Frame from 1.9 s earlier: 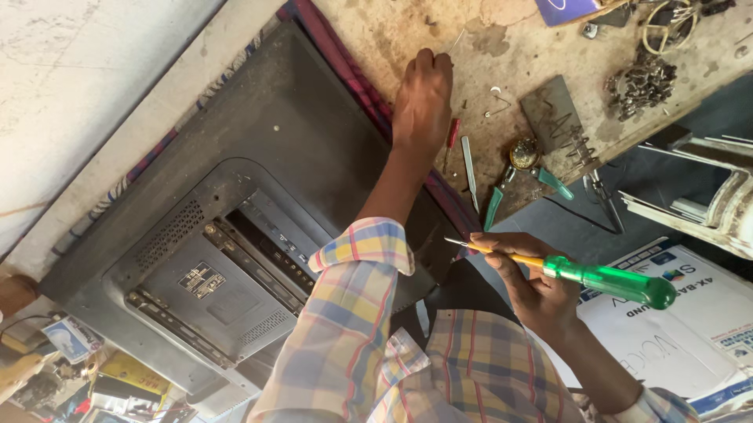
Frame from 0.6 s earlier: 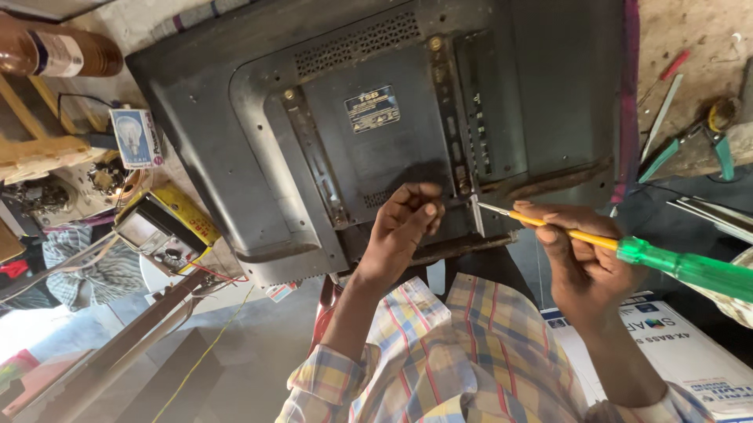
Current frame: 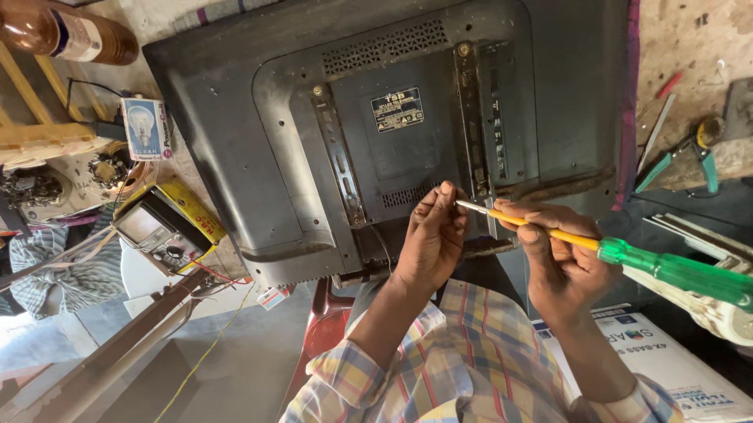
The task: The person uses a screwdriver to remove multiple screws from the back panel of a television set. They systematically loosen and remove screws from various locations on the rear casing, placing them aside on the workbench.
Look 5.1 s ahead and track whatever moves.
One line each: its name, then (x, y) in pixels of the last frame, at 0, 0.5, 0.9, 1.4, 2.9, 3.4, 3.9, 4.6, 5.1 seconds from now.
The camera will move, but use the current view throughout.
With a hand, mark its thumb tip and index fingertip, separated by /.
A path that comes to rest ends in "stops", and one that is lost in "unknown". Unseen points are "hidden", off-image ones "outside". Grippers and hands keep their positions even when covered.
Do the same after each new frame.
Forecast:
green-handled screwdriver with yellow shaft: (609, 249) (611, 212) (657, 114) outside outside outside outside outside outside
small screw: (454, 201) (457, 161) (480, 81) (468, 29) hidden hidden hidden hidden hidden
left hand: (444, 190)/(452, 194) (446, 155)/(457, 163) (472, 77)/(478, 95) (461, 25)/(466, 20) (453, 77)/(448, 43) (479, 14)/outside (482, 23)/(476, 8) (488, 23)/(479, 9) (483, 26)/(476, 2)
right hand: (527, 228)/(531, 213) (526, 188)/(530, 178) (564, 90)/(576, 76) outside/(522, 0) outside/(518, 26) outside/(514, 13) outside outside outside

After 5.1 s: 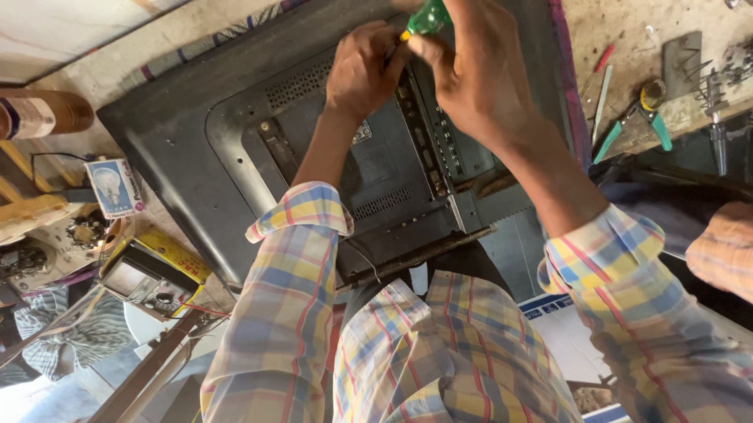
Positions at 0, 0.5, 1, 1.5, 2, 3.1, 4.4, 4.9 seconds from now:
green-handled screwdriver with yellow shaft: (424, 21) (425, 19) (425, 22) (547, 177) (585, 277) (583, 279) (549, 276) (544, 272)
small screw: hidden hidden hidden hidden (471, 239) (478, 225) hidden hidden
left hand: (407, 47)/(396, 27) (406, 47)/(399, 36) (373, 45)/(373, 6) (374, 266)/(384, 262) (455, 246)/(463, 243) (475, 233)/(483, 220) (514, 243)/(504, 233) (503, 243)/(504, 227)
right hand: (393, 33)/outside (405, 21)/(416, 2) (410, 12)/(424, 3) (564, 180)/(623, 167) (606, 288)/(644, 274) (587, 287)/(628, 277) (531, 278)/(576, 263) (535, 275)/(561, 253)

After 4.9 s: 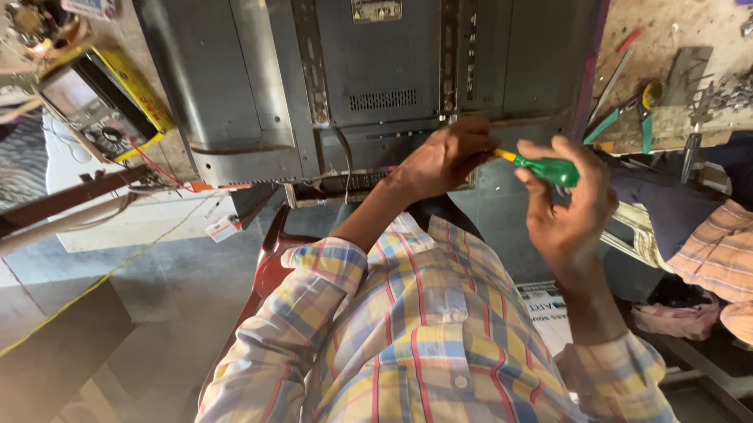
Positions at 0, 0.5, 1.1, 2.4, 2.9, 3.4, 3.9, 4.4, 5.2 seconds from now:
green-handled screwdriver with yellow shaft: (527, 163) (526, 167) (532, 160) (498, 207) (411, 168) outside outside outside outside
small screw: hidden hidden hidden (395, 168) (332, 140) (275, 4) outside outside hidden
left hand: (487, 164)/(495, 144) (487, 162)/(489, 147) (398, 162)/(417, 153) (385, 169)/(391, 170) (321, 137)/(330, 142) (264, 1)/(278, 11) outside (241, 2)/outside outside
right hand: (515, 168)/(555, 139) (501, 174)/(561, 137) (529, 159)/(571, 151) (511, 215)/(567, 205) (419, 176)/(475, 165) (244, 4)/outside outside outside outside

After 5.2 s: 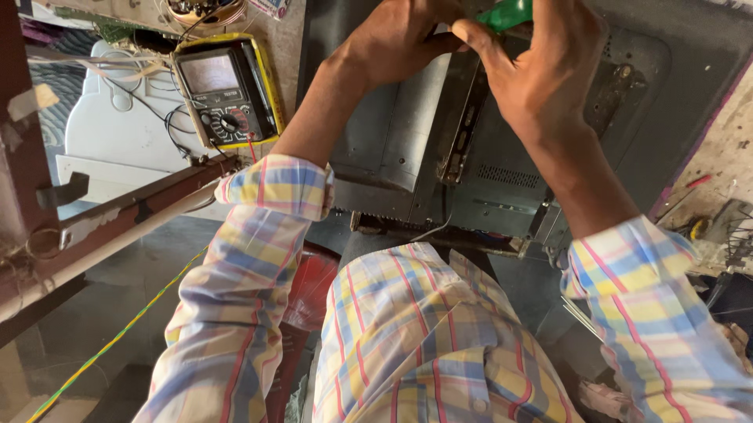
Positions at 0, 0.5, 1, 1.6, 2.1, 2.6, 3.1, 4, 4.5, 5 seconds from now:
green-handled screwdriver with yellow shaft: (492, 20) (492, 4) (498, 2) (521, 3) (468, 1) (550, 8) (633, 133) (665, 72) (689, 12) outside
small screw: hidden hidden hidden hidden hidden hidden (468, 99) (482, 61) (493, 17) outside
left hand: (463, 40)/(465, 18) (465, 28)/(464, 16) (449, 23)/(455, 5) (348, 84)/(355, 68) (378, 110)/(380, 114) (396, 109)/(402, 107) (457, 101)/(463, 113) (473, 50)/(483, 59) (484, 13)/(494, 16) outside
right hand: (470, 38)/outside (480, 21)/outside (471, 11)/outside outside (454, 8)/(447, 4) (506, 1)/outside (586, 114)/(586, 110) (620, 46)/(617, 56) outside outside

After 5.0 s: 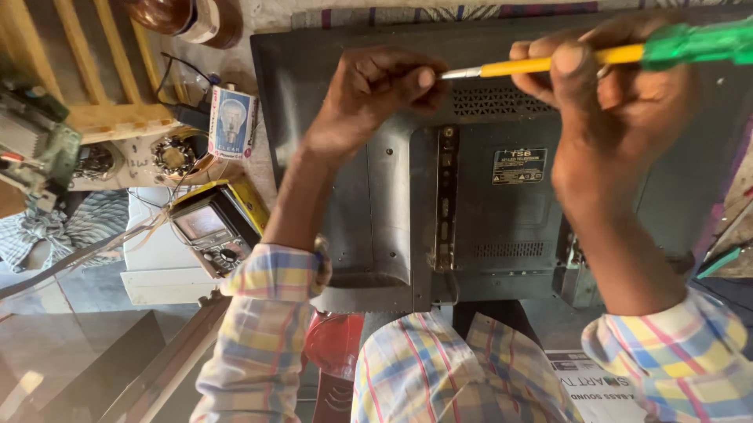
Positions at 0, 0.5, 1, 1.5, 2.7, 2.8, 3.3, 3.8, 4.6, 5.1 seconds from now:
green-handled screwdriver with yellow shaft: (645, 52) (560, 89) (698, 45) (696, 89) outside outside outside (725, 239) outside (752, 160)
small screw: (439, 76) (448, 92) hidden hidden hidden hidden hidden hidden hidden hidden
left hand: (429, 84)/(441, 75) (430, 98)/(442, 83) (397, 31)/outside (334, 6)/outside (400, 245)/(380, 221) (408, 268)/(388, 246) (553, 327)/(547, 305) (680, 236)/(672, 222) (738, 243)/(734, 223) (752, 211)/outside
right hand: (571, 61)/(579, 51) (501, 84)/(512, 73) (642, 37)/(648, 39) (646, 70)/(653, 82) outside outside outside (706, 241)/(709, 234) outside (737, 162)/outside

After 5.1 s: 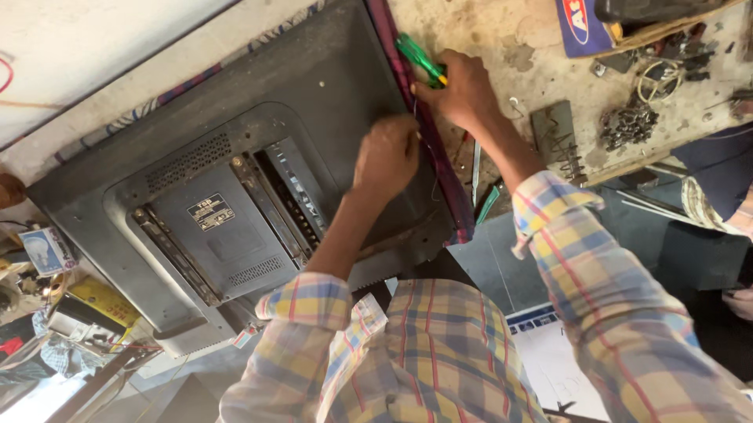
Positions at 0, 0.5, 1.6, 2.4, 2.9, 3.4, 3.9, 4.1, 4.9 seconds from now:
green-handled screwdriver with yellow shaft: (437, 74) hidden (453, 84) (487, 98) (393, 182) (273, 230) (143, 255) (121, 254) (130, 202)
small green spool of solder wire: (487, 47) (530, 21) outside stops
left hand: (414, 133)/(419, 121) (413, 107)/(424, 93) (408, 118)/(415, 114) (459, 101)/(452, 106) (385, 169)/(397, 171) (266, 225)/(282, 226) (105, 287)/(132, 243) (101, 288)/(123, 250) (149, 259)/(140, 275)
right hand: (426, 82)/(443, 78) (521, 24)/(542, 12) (449, 101)/(454, 96) (479, 117)/(488, 113) (383, 194)/(394, 188) (263, 245)/(260, 237) (148, 271)/(143, 263) (130, 270)/(128, 265) (139, 216)/(142, 209)

